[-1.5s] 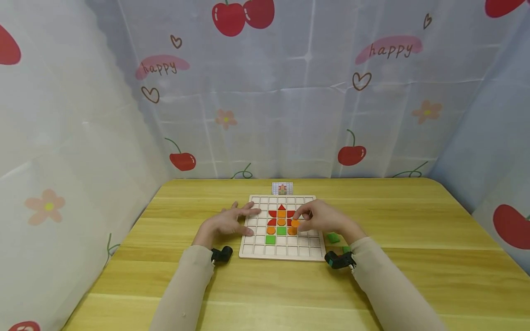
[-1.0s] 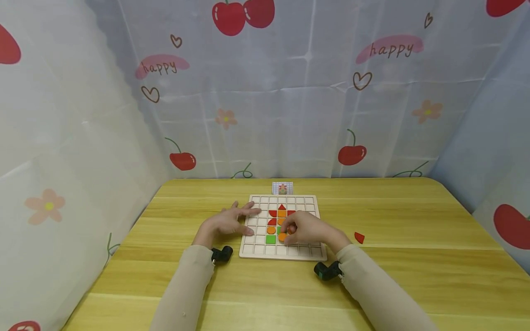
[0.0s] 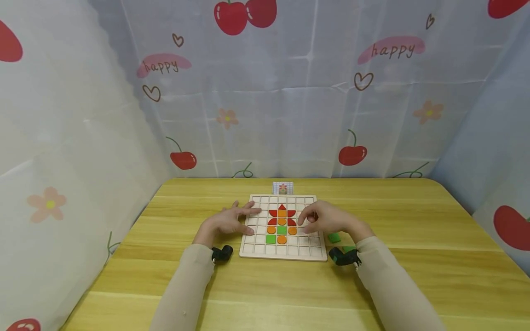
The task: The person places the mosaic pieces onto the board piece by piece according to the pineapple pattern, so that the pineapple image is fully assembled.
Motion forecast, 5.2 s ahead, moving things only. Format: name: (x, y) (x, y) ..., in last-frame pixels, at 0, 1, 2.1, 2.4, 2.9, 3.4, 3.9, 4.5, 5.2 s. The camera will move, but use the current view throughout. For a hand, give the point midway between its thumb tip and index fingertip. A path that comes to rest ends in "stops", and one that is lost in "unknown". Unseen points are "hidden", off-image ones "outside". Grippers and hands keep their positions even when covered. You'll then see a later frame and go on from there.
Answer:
green square mosaic piece: (334, 237) (334, 237) (305, 227) (297, 235) (295, 239) stops
right hand: (304, 230) (339, 238) (311, 230) (302, 237) (300, 242) (299, 242) (298, 243) (321, 240) (359, 240)

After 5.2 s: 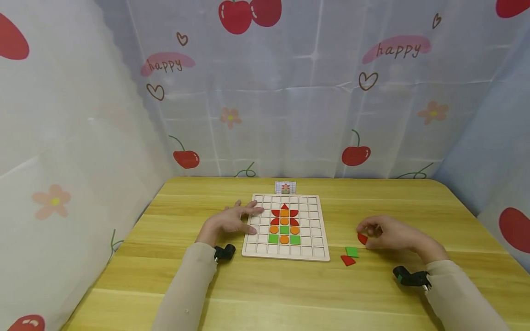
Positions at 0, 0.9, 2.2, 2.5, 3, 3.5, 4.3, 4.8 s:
red quarter-circle mosaic piece: (363, 238) (354, 236) (282, 243) (275, 247) stops
right hand: (362, 241) (358, 240) (286, 248) (280, 251) (278, 252) (279, 250) (303, 239) (339, 243)

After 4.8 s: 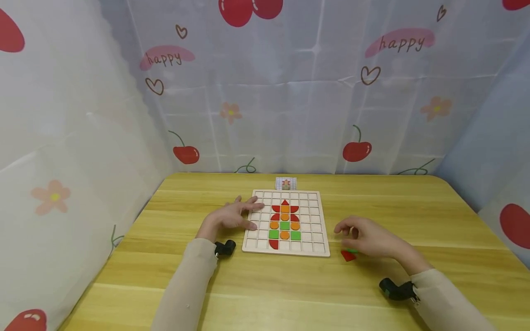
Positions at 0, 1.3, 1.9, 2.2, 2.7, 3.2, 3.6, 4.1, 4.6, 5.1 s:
green square mosaic piece: (352, 250) (331, 237) (295, 242) (287, 243) stops
right hand: (340, 239) (336, 240) (301, 244) (293, 245) (293, 244) (316, 241) (335, 250) (345, 258) stops

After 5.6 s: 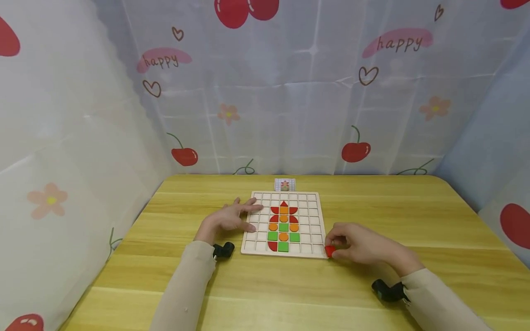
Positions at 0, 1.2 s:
red quarter-circle mosaic piece: (330, 250) (293, 247)
right hand: (331, 252) (297, 247)

